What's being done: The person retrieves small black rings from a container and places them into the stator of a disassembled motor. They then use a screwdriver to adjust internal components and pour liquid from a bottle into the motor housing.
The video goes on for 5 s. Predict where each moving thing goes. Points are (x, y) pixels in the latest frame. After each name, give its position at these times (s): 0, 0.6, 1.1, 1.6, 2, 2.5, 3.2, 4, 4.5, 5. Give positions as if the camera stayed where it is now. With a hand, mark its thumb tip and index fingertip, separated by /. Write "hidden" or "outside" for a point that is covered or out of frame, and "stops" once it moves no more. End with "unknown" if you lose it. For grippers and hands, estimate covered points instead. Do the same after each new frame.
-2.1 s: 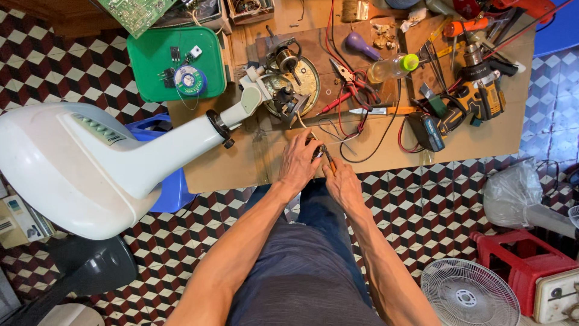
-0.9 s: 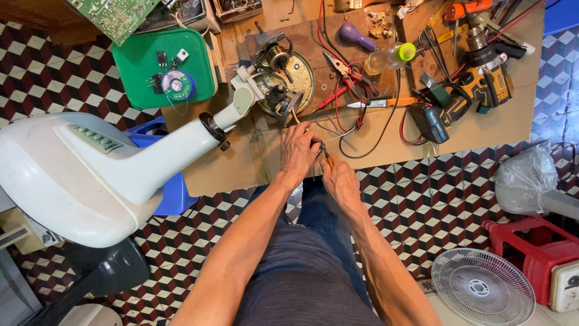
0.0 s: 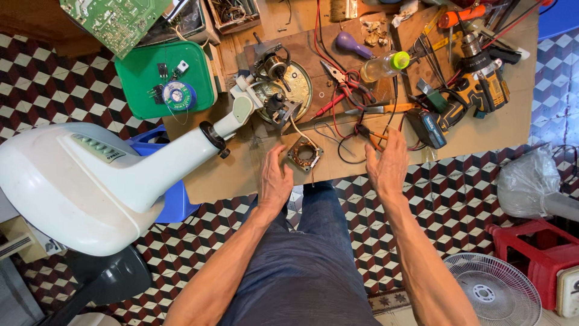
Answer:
motor stator with copper windings: (305, 155) (307, 157) (312, 152) (326, 138) (328, 129) (325, 125) (310, 124) (307, 125) (306, 119) (307, 116)
rear motor cover with gearbox: (282, 111) (282, 111) (282, 111) (282, 111) (287, 114) (287, 120) (287, 123) (290, 124) (286, 119) (284, 113)
left hand: (285, 165)/(280, 147) (277, 152)/(268, 144) (288, 153)/(300, 149) (273, 119)/(271, 125) (289, 90)/(277, 102) (302, 112)/(290, 117) (296, 119)/(295, 114) (289, 114)/(287, 114) (285, 106)/(292, 105) (275, 102)/(300, 100)
right hand: (365, 146)/(386, 128) (305, 176)/(327, 142) (308, 171)/(336, 135) (316, 152)/(347, 116) (322, 147)/(340, 105) (326, 147)/(329, 104) (322, 145)/(310, 99) (320, 149)/(306, 96) (310, 141)/(306, 84) (305, 137)/(312, 89)

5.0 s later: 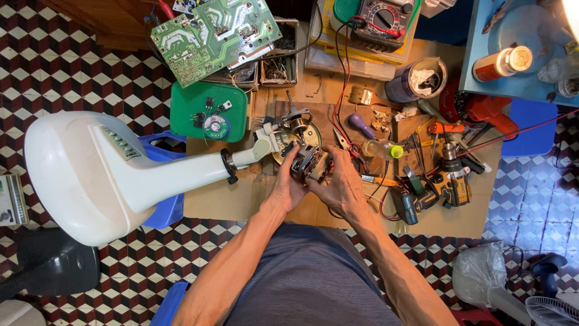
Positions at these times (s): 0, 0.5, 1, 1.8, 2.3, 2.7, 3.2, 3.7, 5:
motor stator with copper windings: (317, 166) (313, 168) (319, 180) (310, 169) (304, 163) (302, 160) (309, 158) (309, 154) (319, 162)
left hand: (294, 147)/(311, 150) (296, 146)/(315, 152) (292, 149)/(310, 153) (288, 142)/(313, 151) (285, 142)/(309, 147) (288, 142)/(311, 148) (289, 140)/(312, 143) (291, 142)/(312, 146) (303, 154)/(314, 151)
right hand: (310, 182)/(327, 147) (317, 177)/(318, 160) (347, 158)/(336, 149) (316, 187)/(312, 174) (305, 165)/(307, 159) (302, 160)/(304, 155) (308, 184)/(331, 142) (304, 175)/(324, 137) (313, 184)/(329, 144)

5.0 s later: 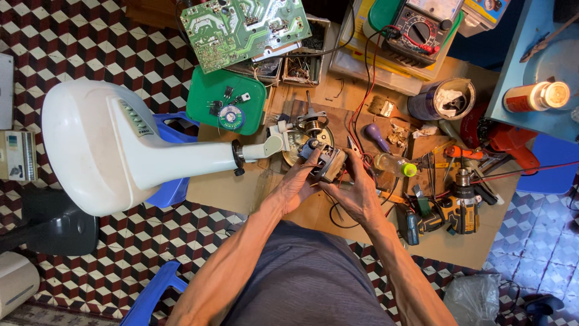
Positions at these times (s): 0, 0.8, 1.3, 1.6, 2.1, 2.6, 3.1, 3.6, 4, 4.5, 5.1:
motor stator with copper windings: (332, 165) (298, 157) (312, 163) (310, 175) (310, 178) (313, 173) (321, 171) (314, 175) (317, 170) (314, 179) (299, 200)
rear motor cover with gearbox: (315, 155) (278, 153) (301, 172) (301, 190) (300, 193) (306, 186) (313, 188) (308, 191) (311, 185) (307, 194) hidden
rotor shaft with metal front housing: (311, 122) (311, 122) (311, 122) (311, 122) (311, 122) (311, 122) (311, 122) (306, 120) (298, 124) (298, 125) (283, 142)
white fan base and neck: (116, 149) (116, 149) (116, 149) (116, 149) (116, 149) (116, 149) (116, 149) (116, 149) (116, 149) (109, 139) (98, 153)
left hand: (317, 154)/(328, 152) (283, 155)/(281, 146) (322, 182)/(295, 155) (306, 208)/(295, 171) (297, 166)/(304, 174) (296, 165)/(305, 169) (305, 166)/(311, 166) (304, 101)/(292, 104) (303, 106)/(295, 114) (301, 102)/(291, 115) (285, 114)/(285, 127)
right hand: (322, 186)/(345, 147) (343, 164)/(335, 161) (329, 155)/(305, 162) (325, 171)/(313, 171) (310, 179)/(319, 168) (305, 187)/(323, 171) (317, 172)/(330, 165) (312, 173)/(326, 171) (315, 166)/(320, 161) (309, 183)/(323, 175) (289, 211)/(313, 191)

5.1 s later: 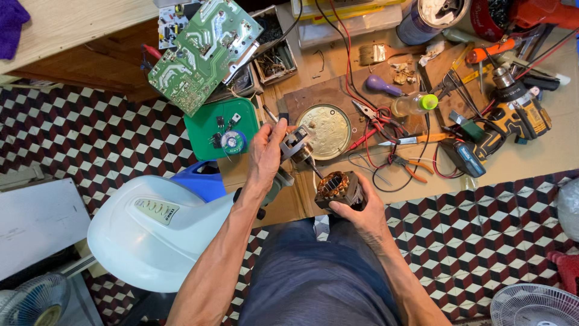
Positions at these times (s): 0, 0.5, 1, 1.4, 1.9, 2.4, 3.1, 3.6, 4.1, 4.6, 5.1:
motor stator with copper windings: (337, 189) (329, 215) (330, 227) (331, 232) (336, 234) (384, 249) (350, 228) (347, 233) (344, 230) (343, 224) (347, 218)
rotor shaft with metal front housing: (294, 145) (301, 177) (296, 197) (293, 204) (290, 218) (358, 228) (314, 207) (311, 211) (303, 201) (291, 173) (295, 157)
white fan base and neck: (157, 232) (154, 249) (151, 249) (156, 253) (162, 256) (196, 222) (166, 240) (167, 243) (170, 252) (169, 258) (179, 272)
left hand: (281, 121)/(290, 131) (284, 158)/(293, 164) (277, 178)/(286, 186) (270, 184)/(279, 192) (267, 204)/(276, 195) (333, 209)/(338, 201) (296, 193)/(303, 183) (292, 198)/(300, 185) (281, 190)/(292, 177) (274, 154)/(284, 159) (286, 131)/(288, 138)
right hand: (332, 205)/(347, 174) (329, 233)/(339, 197) (333, 253)/(344, 205) (332, 259)/(343, 209) (340, 258)/(337, 211) (383, 267)/(386, 218) (355, 254)/(360, 207) (350, 260)/(356, 211) (348, 258)/(355, 209) (345, 250)/(354, 205) (346, 245)/(359, 200)

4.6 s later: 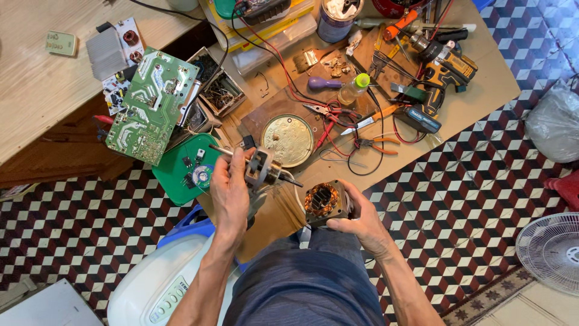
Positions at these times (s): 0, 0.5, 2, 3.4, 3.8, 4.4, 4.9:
motor stator with copper windings: (325, 202) (327, 196) (332, 201) (329, 207) (333, 192) (341, 176) (334, 170)
rotor shaft with metal front housing: (261, 169) (265, 157) (277, 187) (275, 197) (276, 166) (284, 131) (289, 130)
white fan base and neck: (172, 290) (183, 301) (189, 290) (185, 291) (186, 297) (153, 277) (140, 261)
left hand: (238, 154)/(250, 158) (247, 134)/(253, 141) (247, 173)/(254, 173) (240, 182)/(250, 184) (247, 149)/(257, 152) (268, 111)/(269, 122) (276, 112)/(272, 122)
right hand: (331, 224)/(332, 183) (331, 219)/(334, 177) (342, 221)/(329, 183) (340, 223)/(322, 185) (344, 206)/(335, 174) (352, 194)/(346, 159) (345, 185)/(337, 153)

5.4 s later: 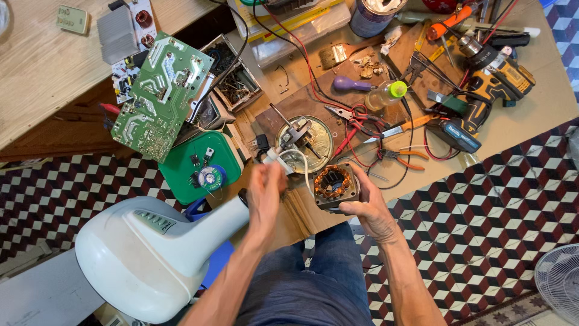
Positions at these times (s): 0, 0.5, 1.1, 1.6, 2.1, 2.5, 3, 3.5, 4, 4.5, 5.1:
motor stator with copper windings: (335, 185) (321, 187) (343, 159) (351, 117) (352, 109) (349, 110) (347, 111) stops
clear oil bottle with green cap: (385, 95) (385, 95) (383, 100) (414, 145) (396, 138) (398, 135) (391, 137) (386, 139) (383, 141) stops
left hand: (274, 165)/(278, 173) (296, 183)/(324, 183) (332, 164)/(329, 152) (340, 124)/(337, 118) (343, 116)/(339, 114) (339, 117)/(334, 113) (337, 119)/(333, 115) (336, 119)/(333, 116) stops
right hand: (343, 208)/(342, 164) (326, 215)/(326, 165) (374, 119)/(396, 88) (412, 138)/(404, 130) (389, 108)/(373, 127) (386, 105)/(370, 122) (380, 106)/(365, 124) (376, 110)/(361, 122) (373, 115)/(360, 124) (370, 116)/(358, 128) (368, 116)/(357, 128)

